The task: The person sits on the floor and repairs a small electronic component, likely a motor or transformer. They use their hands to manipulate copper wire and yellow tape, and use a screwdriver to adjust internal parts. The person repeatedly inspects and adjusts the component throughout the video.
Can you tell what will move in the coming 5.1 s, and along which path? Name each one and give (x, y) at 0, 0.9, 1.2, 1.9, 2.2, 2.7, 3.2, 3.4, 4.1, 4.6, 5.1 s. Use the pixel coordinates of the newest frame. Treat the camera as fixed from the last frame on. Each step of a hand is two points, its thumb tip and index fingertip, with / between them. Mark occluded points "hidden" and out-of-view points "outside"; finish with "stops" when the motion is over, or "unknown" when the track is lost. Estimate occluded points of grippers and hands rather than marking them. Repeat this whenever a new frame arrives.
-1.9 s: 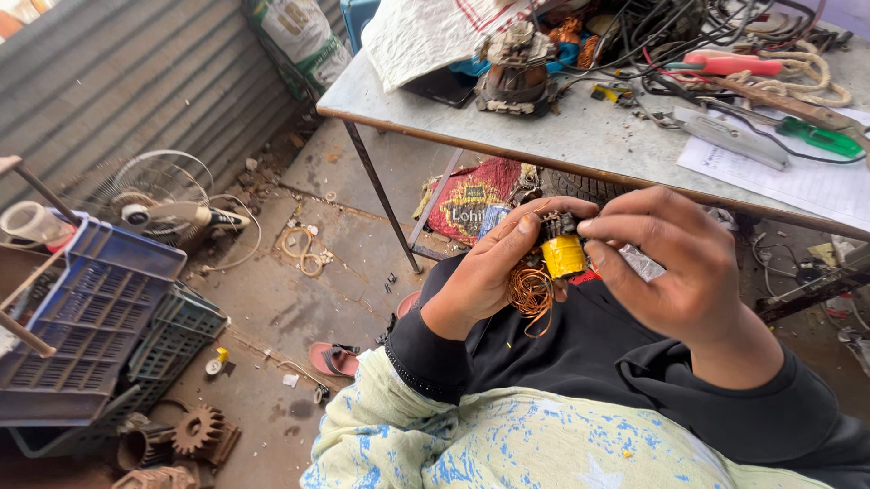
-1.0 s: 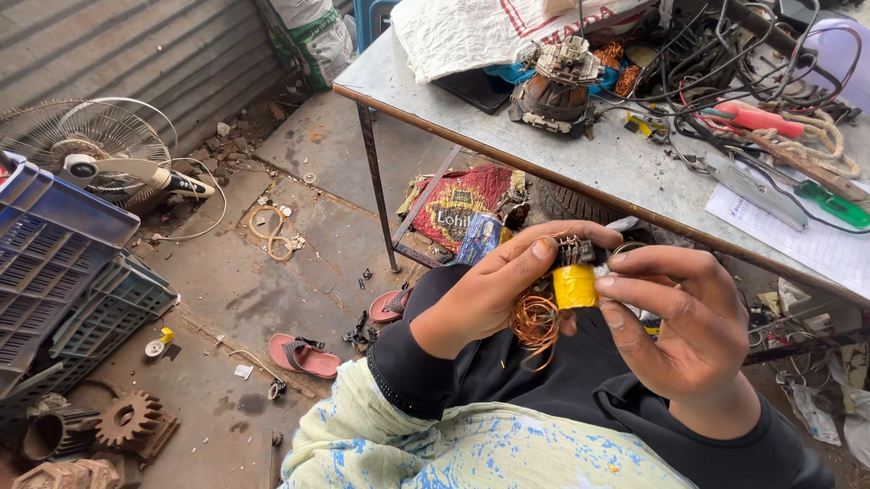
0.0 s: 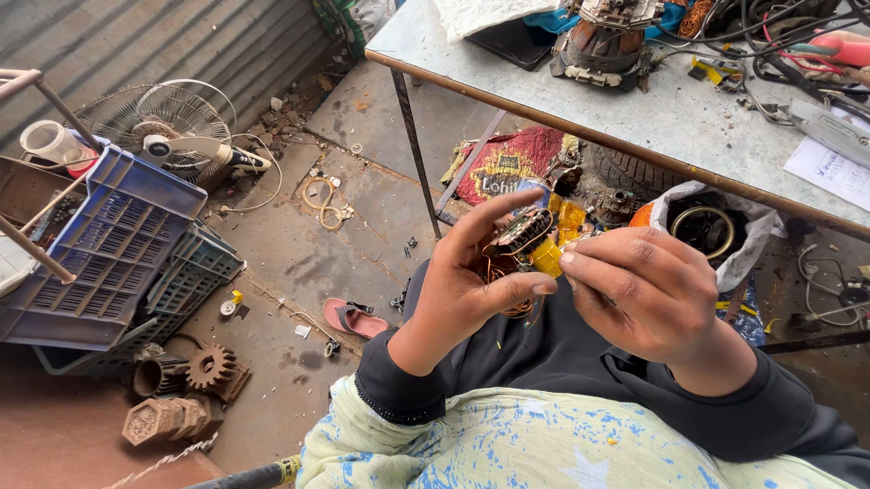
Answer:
small yellow-taped transformer: (533, 242) (541, 248) (539, 240) (565, 242) (558, 232) (561, 224) (564, 230) (565, 238) (553, 225) (562, 230) (579, 251)
tangled copper wire bundle: (506, 283) (514, 273) (515, 266) (529, 265) (536, 267) (540, 263) (543, 262) (542, 267) (534, 262) (528, 251) (533, 263)
long yellow tape strip: hidden hidden hidden hidden hidden hidden hidden hidden (588, 219) (592, 237) (616, 221)
left hand: (550, 290)/(534, 195) (559, 294)/(550, 208) (561, 287)/(549, 198) (589, 281)/(584, 198) (581, 273)/(575, 194) (582, 264)/(569, 181) (584, 256)/(583, 191) (582, 264)/(589, 202) (574, 261)/(546, 165) (571, 260)/(573, 196) (559, 283)/(599, 225)
right hand: (570, 267)/(573, 256) (578, 269)/(586, 258) (576, 280)/(584, 251) (601, 252)/(609, 246) (602, 244)/(598, 239) (581, 260)/(591, 233) (603, 236)/(603, 229) (608, 226)/(609, 220) (587, 223)/(585, 209) (594, 236)/(602, 226) (625, 211)/(629, 208)

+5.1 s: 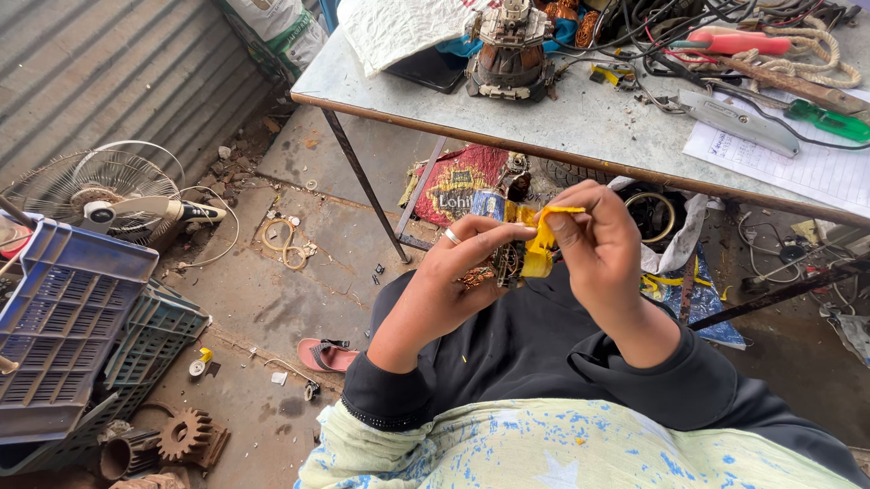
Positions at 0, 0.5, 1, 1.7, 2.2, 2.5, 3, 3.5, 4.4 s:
small yellow-taped transformer: (517, 259) (499, 245) (515, 234) (545, 275) (525, 278) (509, 273) (525, 294) (509, 244) (397, 211)
tangled copper wire bundle: (476, 277) (465, 265) (476, 263) (477, 279) (478, 292) (478, 301) (467, 297) hidden hidden
long yellow tape strip: (551, 225) (548, 243) (557, 237) (659, 134) (617, 215) (444, 339) stops
left hand: (505, 292)/(528, 233) (491, 272)/(505, 214) (525, 261)/(510, 207) (517, 298)/(537, 262) (496, 293)/(503, 237) (481, 280)/(488, 226) (495, 302)/(502, 237) (489, 270)/(499, 245) (385, 239)/(377, 202)
right hand: (554, 216)/(558, 212) (514, 259)/(517, 226) (537, 226)/(537, 214) (649, 134)/(632, 131) (591, 196)/(615, 192) (550, 233)/(547, 201) (550, 271)/(528, 262) (545, 326)/(534, 312) (518, 422)/(522, 411)

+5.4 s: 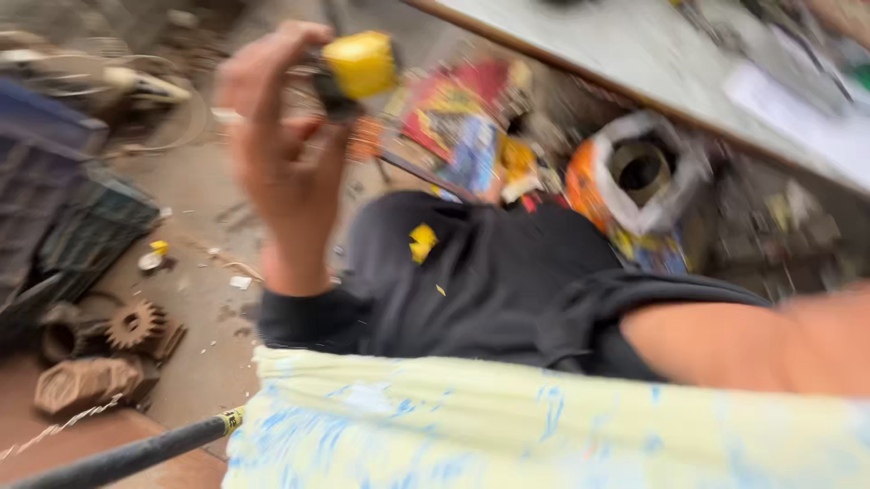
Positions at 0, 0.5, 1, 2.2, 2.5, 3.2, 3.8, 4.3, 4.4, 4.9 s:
small yellow-taped transformer: (352, 71) (411, 140) (465, 161) (530, 176) (531, 196) (535, 205) (537, 205) (543, 204) (545, 203) (553, 203)
tangled copper wire bundle: (362, 139) (406, 212) (449, 272) (456, 274) (452, 266) (445, 267) (449, 273) hidden hidden hidden
left hand: (359, 118)/(321, 63) (398, 161)/(390, 82) (434, 158)/(490, 125) (514, 217)/(525, 146) (519, 244)/(536, 170) (514, 246)/(529, 185) (520, 250)/(531, 182) (521, 253)/(532, 188) (523, 253)/(534, 190) (534, 236)/(567, 222)
right hand: (804, 378)/(727, 335) (438, 254)/(436, 218) (494, 206)/(513, 157) (551, 202)/(577, 177) (546, 215)/(572, 196) (549, 230)/(562, 213) (547, 227)/(563, 213) (568, 210)/(583, 204) (569, 211)/(585, 204) (579, 198)/(577, 186)

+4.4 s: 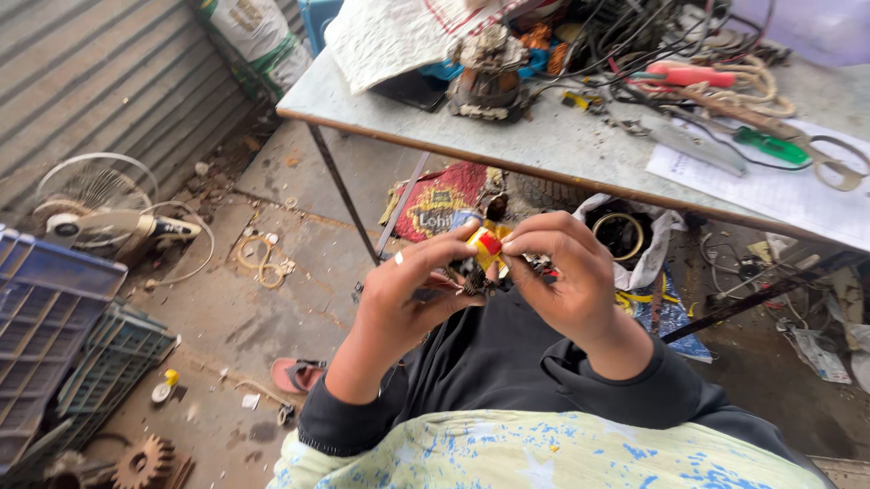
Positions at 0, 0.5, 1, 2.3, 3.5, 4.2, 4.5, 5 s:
small yellow-taped transformer: (484, 253) (495, 248) (504, 255) (490, 247) (466, 244) (481, 255) (485, 260) (482, 253)
left hand: (479, 300)/(469, 245) (486, 282)/(505, 265) (488, 291)/(502, 274) (508, 315)/(509, 239) (476, 259)/(469, 214) (492, 276)/(477, 235) (493, 282)/(480, 242) (489, 275)/(478, 233)
right hand: (509, 253)/(516, 245) (519, 237)/(514, 228) (520, 246)/(514, 241) (521, 230)/(504, 218) (481, 266)/(483, 237) (503, 256)/(500, 239) (506, 257)/(505, 245) (508, 252)/(502, 238)

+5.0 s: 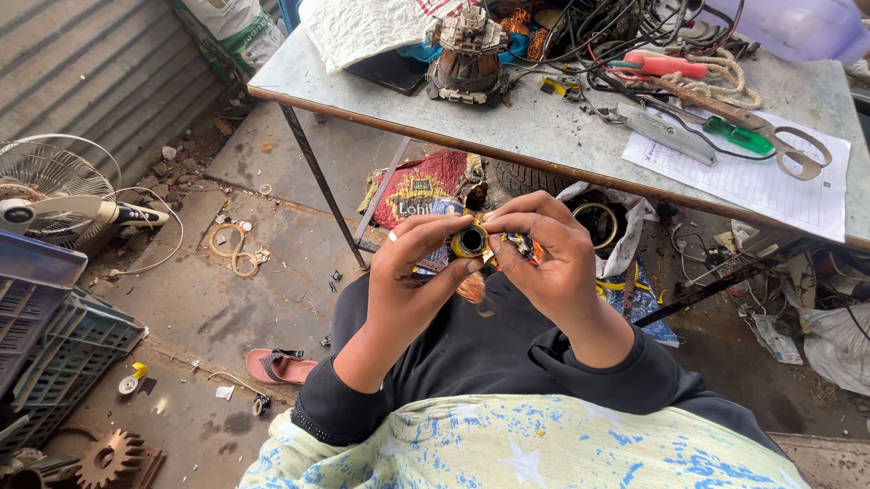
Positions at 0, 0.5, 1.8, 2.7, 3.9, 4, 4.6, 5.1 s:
small yellow-taped transformer: (469, 242) (480, 253) (466, 247) (469, 232) (470, 263) (469, 264) (474, 245) (478, 234)
tangled copper wire bundle: (470, 287) (480, 291) (457, 300) (454, 314) (471, 312) hidden hidden hidden
yellow tape piece: hidden hidden hidden (494, 228) (538, 168) (553, 173) hidden hidden
left hand: (476, 265)/(465, 221) (485, 272)/(477, 232) (483, 272)/(472, 220) (489, 262)/(460, 211) (467, 285)/(471, 243) (462, 293)/(464, 242) (471, 276)/(453, 190) (477, 288)/(455, 193)
right hand: (496, 241)/(490, 227) (502, 250)/(506, 239) (487, 256)/(489, 244) (500, 230)/(502, 223) (560, 174)/(560, 167) (575, 178)/(576, 169) (484, 269)/(478, 212) (490, 261)/(489, 214)

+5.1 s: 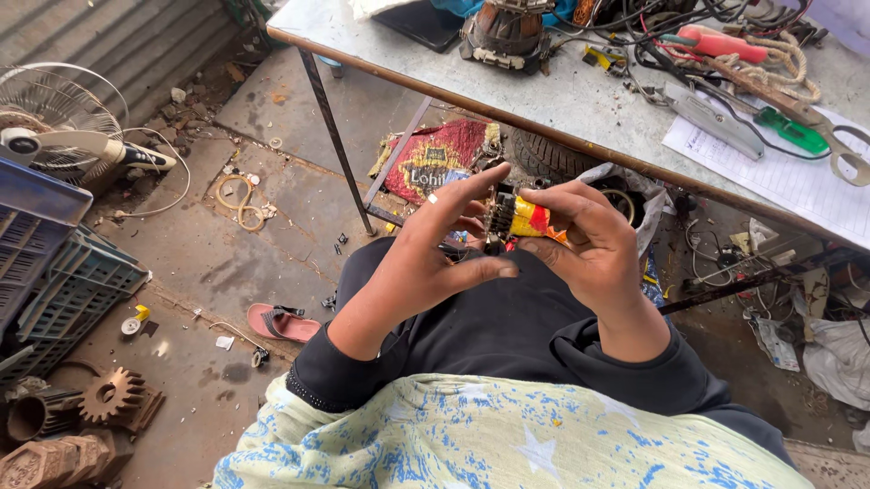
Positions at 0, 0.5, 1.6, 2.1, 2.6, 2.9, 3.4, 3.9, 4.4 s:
small yellow-taped transformer: (518, 217) (516, 224) (508, 219) (519, 234) (528, 232) (520, 233) (520, 231) (512, 232) (514, 239)
tangled copper wire bundle: hidden (442, 300) (463, 316) (446, 298) (447, 305) (451, 294) (452, 306) stops
small yellow tape scrap: hidden hidden (528, 259) (452, 374) stops
left hand: (511, 274)/(501, 170) (505, 247)/(500, 186) (495, 246)/(492, 204) (496, 234)/(514, 203) (508, 263)/(513, 198) (500, 261)/(502, 208) (505, 269)/(512, 192) (520, 274)/(511, 196) (527, 285)/(516, 204)
right hand: (525, 247)/(530, 196) (524, 254)/(540, 199) (530, 266)/(543, 248) (518, 256)/(531, 221) (542, 261)/(550, 217) (529, 267)/(542, 225) (533, 259)/(546, 228) (539, 240)/(544, 230) (540, 247)/(543, 237)

